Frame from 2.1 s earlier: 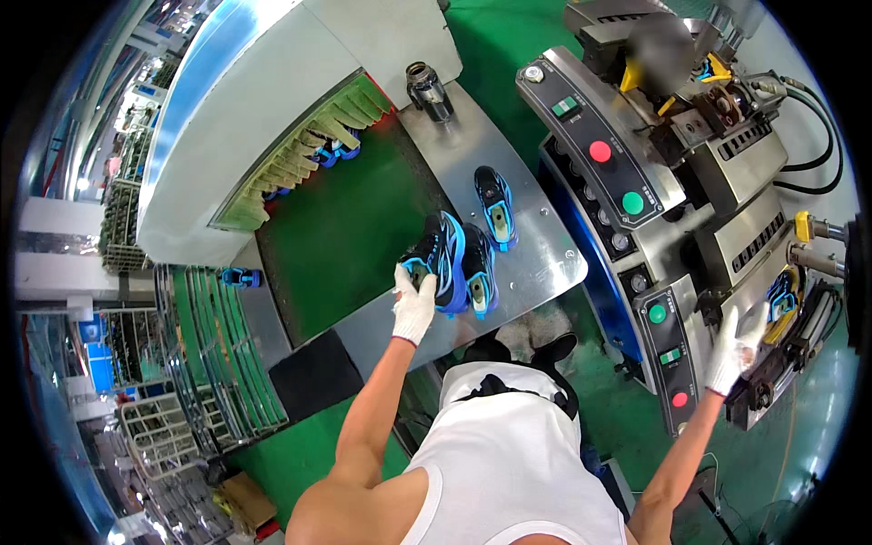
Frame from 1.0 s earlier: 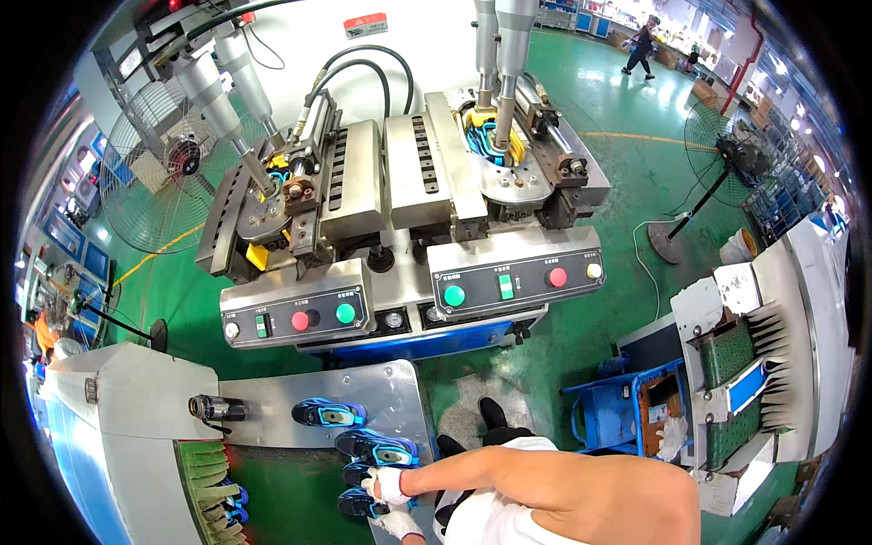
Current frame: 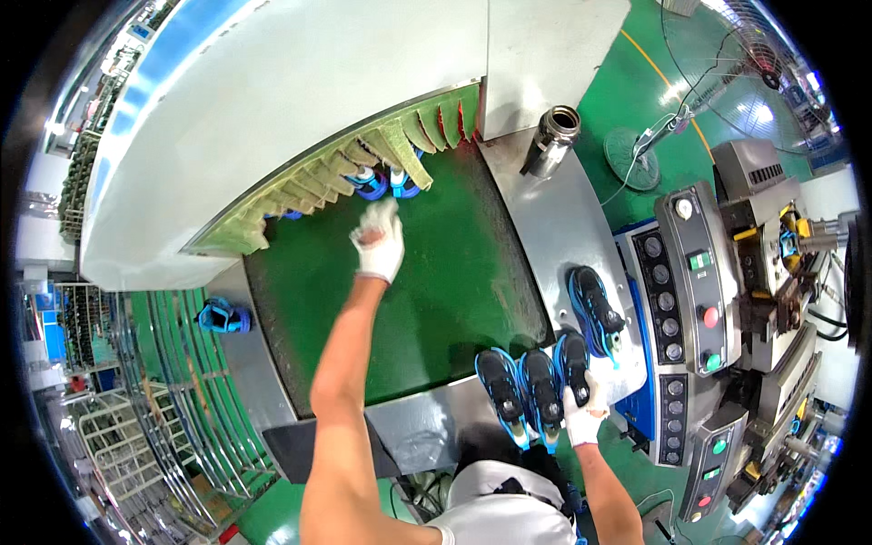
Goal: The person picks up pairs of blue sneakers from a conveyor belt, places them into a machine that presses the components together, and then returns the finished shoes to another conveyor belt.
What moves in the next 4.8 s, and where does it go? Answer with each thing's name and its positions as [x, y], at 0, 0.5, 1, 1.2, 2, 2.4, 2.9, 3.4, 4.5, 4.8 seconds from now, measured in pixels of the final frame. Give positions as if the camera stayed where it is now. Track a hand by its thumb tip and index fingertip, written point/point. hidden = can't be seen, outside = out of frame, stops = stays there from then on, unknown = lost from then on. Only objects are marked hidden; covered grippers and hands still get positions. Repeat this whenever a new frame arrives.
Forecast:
black and blue sneaker: [503, 395] [503, 395] [503, 395] [503, 395] [503, 395] [503, 395] [503, 395] [503, 395] [490, 379] [538, 429]
black and blue sneaker: [788, 243] [788, 243] [788, 243] [788, 243] [770, 233] [809, 247] [482, 386] [459, 395] [436, 389] [478, 392]
black and blue sneaker: [403, 181] [414, 176] [523, 347] [617, 401] [763, 428] [789, 365] [735, 227] [765, 240] [788, 219] [788, 219]
left hand: [396, 227]/[391, 211] [425, 179]/[414, 158] [491, 352]/[472, 318] [583, 373]/[588, 340] [759, 239]/[759, 211] [794, 248]/[794, 204] [477, 395]/[434, 385] [478, 414]/[442, 411] [437, 412]/[419, 388] [461, 413]/[449, 379]
right hand: [570, 392]/[588, 376] [568, 399]/[588, 381] [573, 394]/[583, 371] [635, 415]/[603, 387] [740, 455]/[738, 421] [772, 380]/[771, 365] [740, 217]/[740, 220] [760, 221]/[764, 216] [493, 399]/[521, 376] [534, 450]/[556, 429]

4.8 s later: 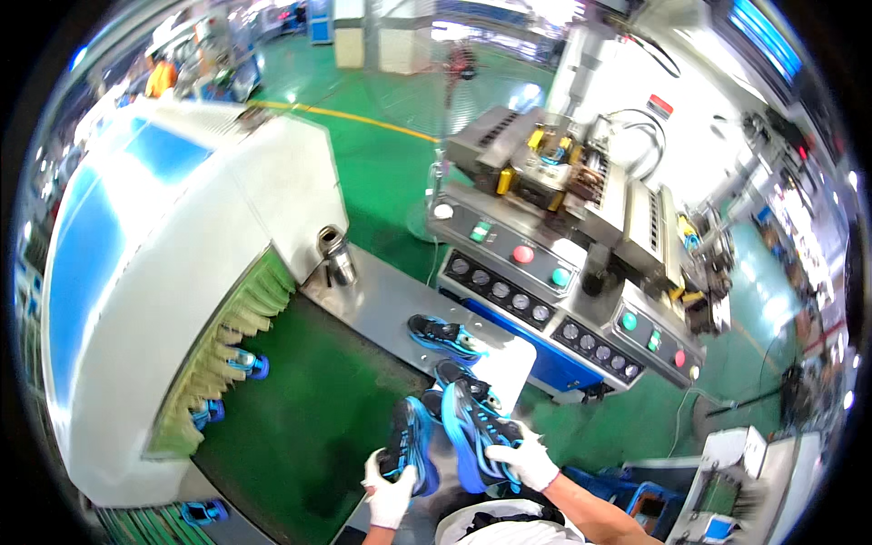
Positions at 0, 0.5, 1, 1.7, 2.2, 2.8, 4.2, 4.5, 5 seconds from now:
black and blue sneaker: [477, 436] [676, 489] outside hidden hidden hidden [740, 535] stops
black and blue sneaker: [410, 444] [641, 464] [724, 490] hidden hidden hidden [744, 502] stops
black and blue sneaker: [695, 244] [695, 244] [695, 244] [695, 244] [695, 244] hidden [665, 252] [649, 256] [624, 299]
black and blue sneaker: [207, 413] [207, 413] [207, 413] [207, 413] [207, 413] [212, 434] [713, 374] [711, 370] [660, 248]
left hand: [415, 470]/[387, 453] [610, 476]/[616, 445] [723, 498]/[728, 478] [336, 444]/[333, 446] [271, 467]/[249, 462] [209, 455]/[202, 447] [660, 257]/[643, 236] [641, 252]/[632, 237] [587, 324]/[575, 298]
right hand: [490, 453]/[501, 430] [650, 501]/[651, 497] outside [567, 461]/[570, 441] [453, 434]/[471, 382] [454, 440]/[467, 393] [689, 412]/[686, 406] [689, 408]/[684, 408] [664, 248]/[663, 252]

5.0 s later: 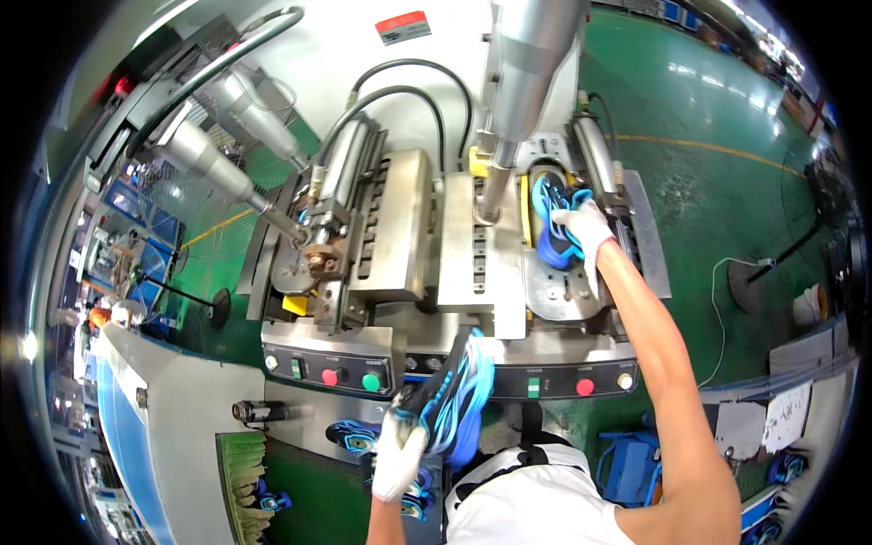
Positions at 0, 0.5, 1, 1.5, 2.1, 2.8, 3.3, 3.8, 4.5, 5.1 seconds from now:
black and blue sneaker: [305, 237] [305, 237] [305, 237] [305, 237] [305, 237] [305, 237] [337, 235] [266, 273] [365, 537] [372, 535]
black and blue sneaker: [450, 398] [374, 519] [376, 507] [383, 518] stops
black and blue sneaker: [555, 218] [580, 212] [569, 205] stops
black and blue sneaker: [274, 500] [274, 500] [274, 500] [286, 503] [307, 512] [392, 418] [440, 364] [381, 334] [362, 238] [281, 280]
left hand: [422, 432]/[409, 402] [386, 522]/[370, 526] [383, 519]/[375, 513] [278, 498]/[272, 499] [310, 513]/[304, 510] [286, 377]/[263, 357] [346, 255]/[323, 238] [279, 284]/[256, 272] [381, 543]/outside [401, 530]/[394, 544]
right hand: [560, 215]/[569, 213] [567, 195]/[575, 190] [498, 383]/[491, 347] [418, 484]/[416, 454] [371, 507]/[366, 475] [434, 439]/[434, 424] [476, 403]/[480, 363] [424, 362]/[423, 340] [362, 235]/[363, 228] [409, 392]/[384, 364]

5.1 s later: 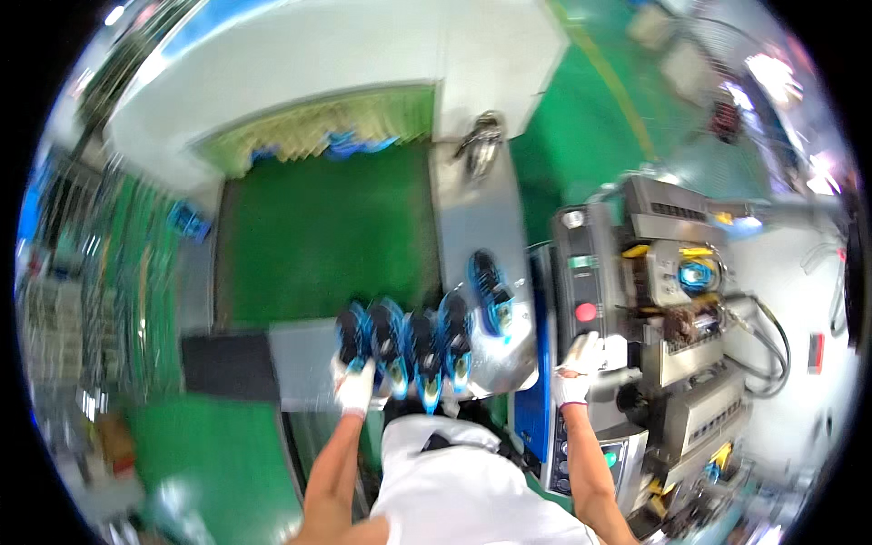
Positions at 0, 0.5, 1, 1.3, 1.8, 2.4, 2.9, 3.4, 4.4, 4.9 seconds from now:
black and blue sneaker: [354, 338] [314, 341] [353, 318] [469, 435] outside outside stops
black and blue sneaker: [388, 346] [385, 337] [400, 359] [474, 488] outside outside stops
black and blue sneaker: [264, 151] [264, 151] [264, 151] [264, 151] [264, 151] [264, 151] [264, 151] [243, 164] [288, 260] outside
left hand: [368, 364]/[338, 353] [313, 364]/[294, 348] [339, 343]/[326, 315] [428, 432]/[431, 383] outside outside [286, 261]/[280, 253] [242, 181]/[232, 168] [283, 253]/[284, 245] [618, 502]/[652, 505]
right hand: [559, 352]/[591, 327] [380, 367]/[397, 340] [397, 377]/[433, 370] [453, 490]/[475, 487] outside outside [477, 452]/[497, 442] [434, 352]/[463, 350] [386, 346]/[430, 325] [559, 505]/[570, 484]

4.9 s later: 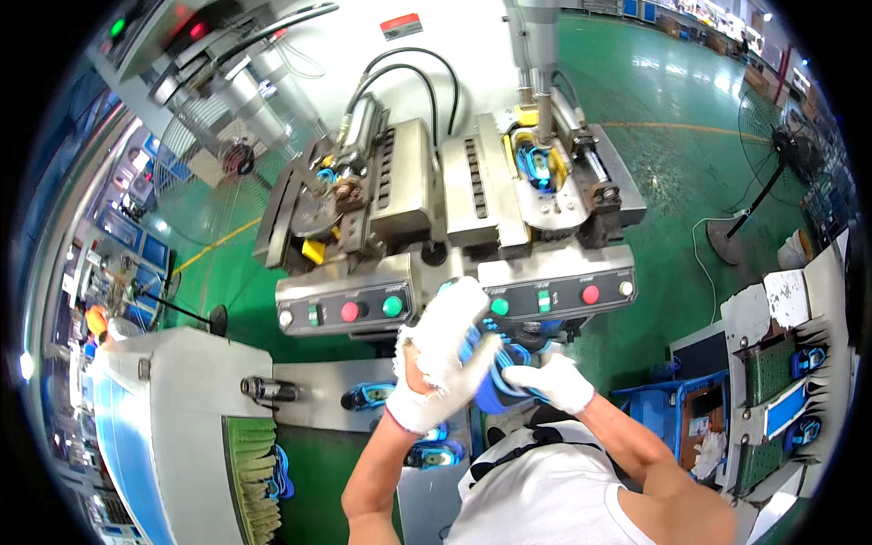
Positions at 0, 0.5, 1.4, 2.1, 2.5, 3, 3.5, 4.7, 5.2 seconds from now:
black and blue sneaker: [535, 163] [534, 167] [417, 405] [404, 470] stops
black and blue sneaker: [326, 173] [326, 173] [326, 173] [326, 173] [326, 173] [326, 173] [326, 173] [352, 198] [293, 318]
black and blue sneaker: [490, 365] [657, 297] [529, 159] [545, 138] stops
black and blue sneaker: [270, 485] [270, 485] [270, 485] [270, 485] [270, 485] [276, 477] [341, 468] [477, 216] [330, 196]
left hand: [479, 336]/[478, 301] [547, 171]/[520, 164] [424, 441]/[394, 436] [432, 463]/[408, 477] [311, 490]/[301, 489] [291, 472]/[275, 471] [342, 482]/[330, 483] [355, 194]/[332, 191] [306, 344]/[279, 349]
right hand: [507, 377]/[504, 354] [651, 355]/[656, 338] [526, 169]/[534, 167] [507, 268]/[495, 240] [485, 406]/[482, 394] [450, 441]/[455, 419] [403, 432]/[404, 410] [512, 241]/[499, 233] [342, 193]/[340, 192]

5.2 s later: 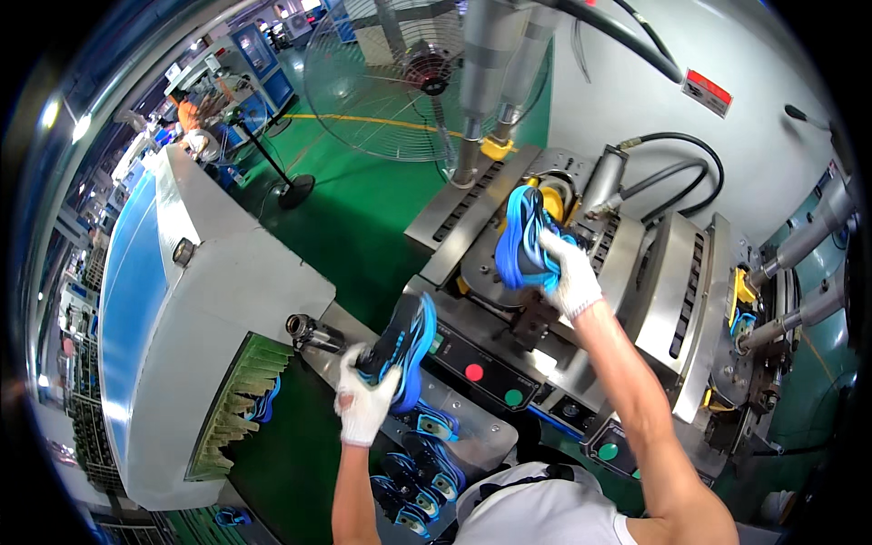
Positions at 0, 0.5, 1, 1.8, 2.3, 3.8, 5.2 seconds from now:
black and blue sneaker: [399, 504] [399, 504] [399, 504] [385, 509] outside hidden hidden
black and blue sneaker: [402, 350] [359, 526] [365, 517] [317, 525] outside hidden hidden
black and blue sneaker: [529, 238] [538, 234] [509, 249] stops
black and blue sneaker: hidden hidden hidden hidden hidden [196, 484] [423, 525]
left hand: [396, 377]/[361, 356] [368, 532]/[347, 540] [401, 518]/[382, 526] [355, 529]/[348, 536] outside/[433, 537] [293, 489]/[285, 482] [383, 528]/[385, 497]
right hand: [541, 239]/[537, 232] [531, 223]/[539, 222] [500, 401]/[509, 356] [397, 512]/[404, 486] outside [494, 512]/[508, 489] [434, 535]/[408, 521]

